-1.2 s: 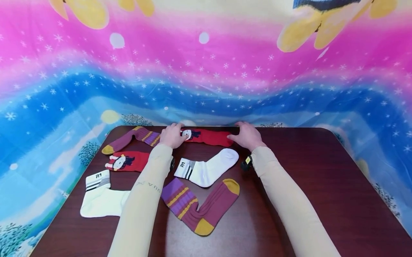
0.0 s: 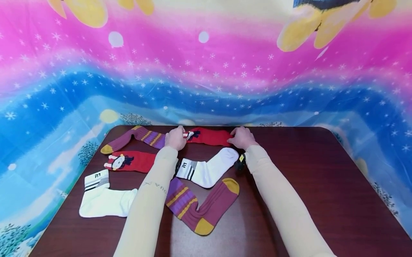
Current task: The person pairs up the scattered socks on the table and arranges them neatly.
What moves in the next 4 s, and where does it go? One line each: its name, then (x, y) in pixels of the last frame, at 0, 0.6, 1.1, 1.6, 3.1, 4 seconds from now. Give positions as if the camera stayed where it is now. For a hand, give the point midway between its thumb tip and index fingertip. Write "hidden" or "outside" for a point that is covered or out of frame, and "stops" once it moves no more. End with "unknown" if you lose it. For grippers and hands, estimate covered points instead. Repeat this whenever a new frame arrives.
red sock with rabbit design: (206, 136) (208, 134) (213, 128) (219, 127) (244, 126) (255, 126)
left hand: (187, 136) (189, 135) (192, 131) (199, 127) (215, 125) (231, 130)
right hand: (232, 139) (233, 136) (240, 130) (247, 126) (277, 125) (288, 124)

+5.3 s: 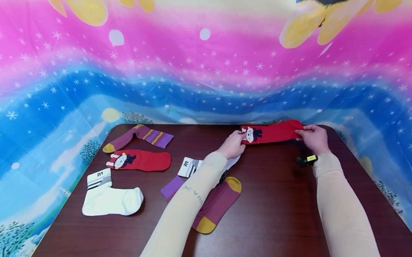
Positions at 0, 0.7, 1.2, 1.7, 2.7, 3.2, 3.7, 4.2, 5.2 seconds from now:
left hand: (248, 139) (244, 142) (246, 140) (246, 133) (243, 127) (237, 123) (228, 120) (221, 120) (207, 127)
right hand: (301, 130) (297, 133) (297, 135) (296, 128) (286, 116) (278, 116) unknown

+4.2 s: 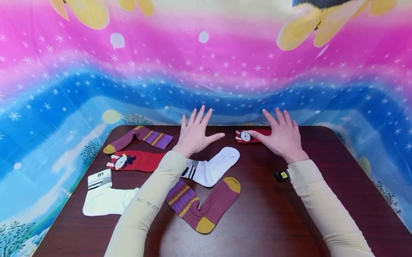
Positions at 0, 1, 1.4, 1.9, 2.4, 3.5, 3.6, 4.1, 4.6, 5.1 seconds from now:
left hand: (220, 121) (206, 128) unknown

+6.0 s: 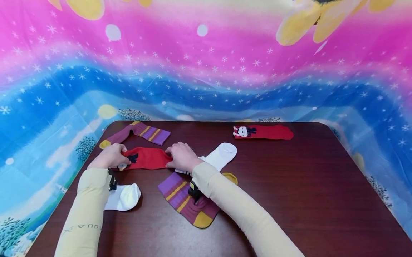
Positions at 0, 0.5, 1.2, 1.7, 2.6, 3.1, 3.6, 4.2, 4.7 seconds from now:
red sock with rabbit design: (144, 158) (145, 155) (151, 144) (160, 142) (174, 135) (183, 128) (195, 125) (206, 125) (214, 122)
left hand: (129, 160) (128, 156) (133, 149) (140, 144) (149, 138) (159, 130) (171, 123) (181, 124) (186, 120)
right hand: (167, 160) (170, 158) (175, 140) (185, 135) (203, 127) (211, 122) (220, 118) (232, 118) (244, 116)

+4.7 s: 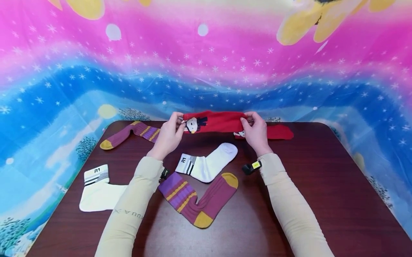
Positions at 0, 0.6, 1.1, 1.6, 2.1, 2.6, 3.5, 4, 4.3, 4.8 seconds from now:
red sock with rabbit design: (214, 122) (229, 120) (243, 122) (251, 123) (257, 123) (267, 123) (266, 124) (265, 129) stops
left hand: (186, 120) (197, 123) (215, 127) (226, 128) (231, 128) (239, 128) (242, 128) (244, 134) (243, 136) (241, 139)
right hand: (244, 116) (260, 113) (271, 114) (282, 114) (291, 113) (298, 114) (297, 117) (292, 124) (290, 128) (288, 132)

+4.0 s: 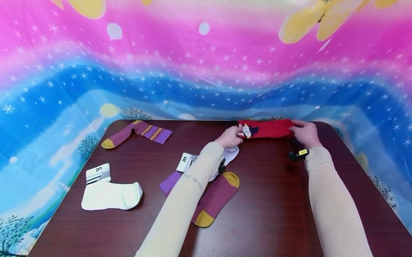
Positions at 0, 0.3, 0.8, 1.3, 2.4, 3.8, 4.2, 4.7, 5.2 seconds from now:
right hand: (294, 123) (292, 128) (290, 131) (290, 121) (278, 116) (248, 126) (239, 132) (234, 139) (229, 147)

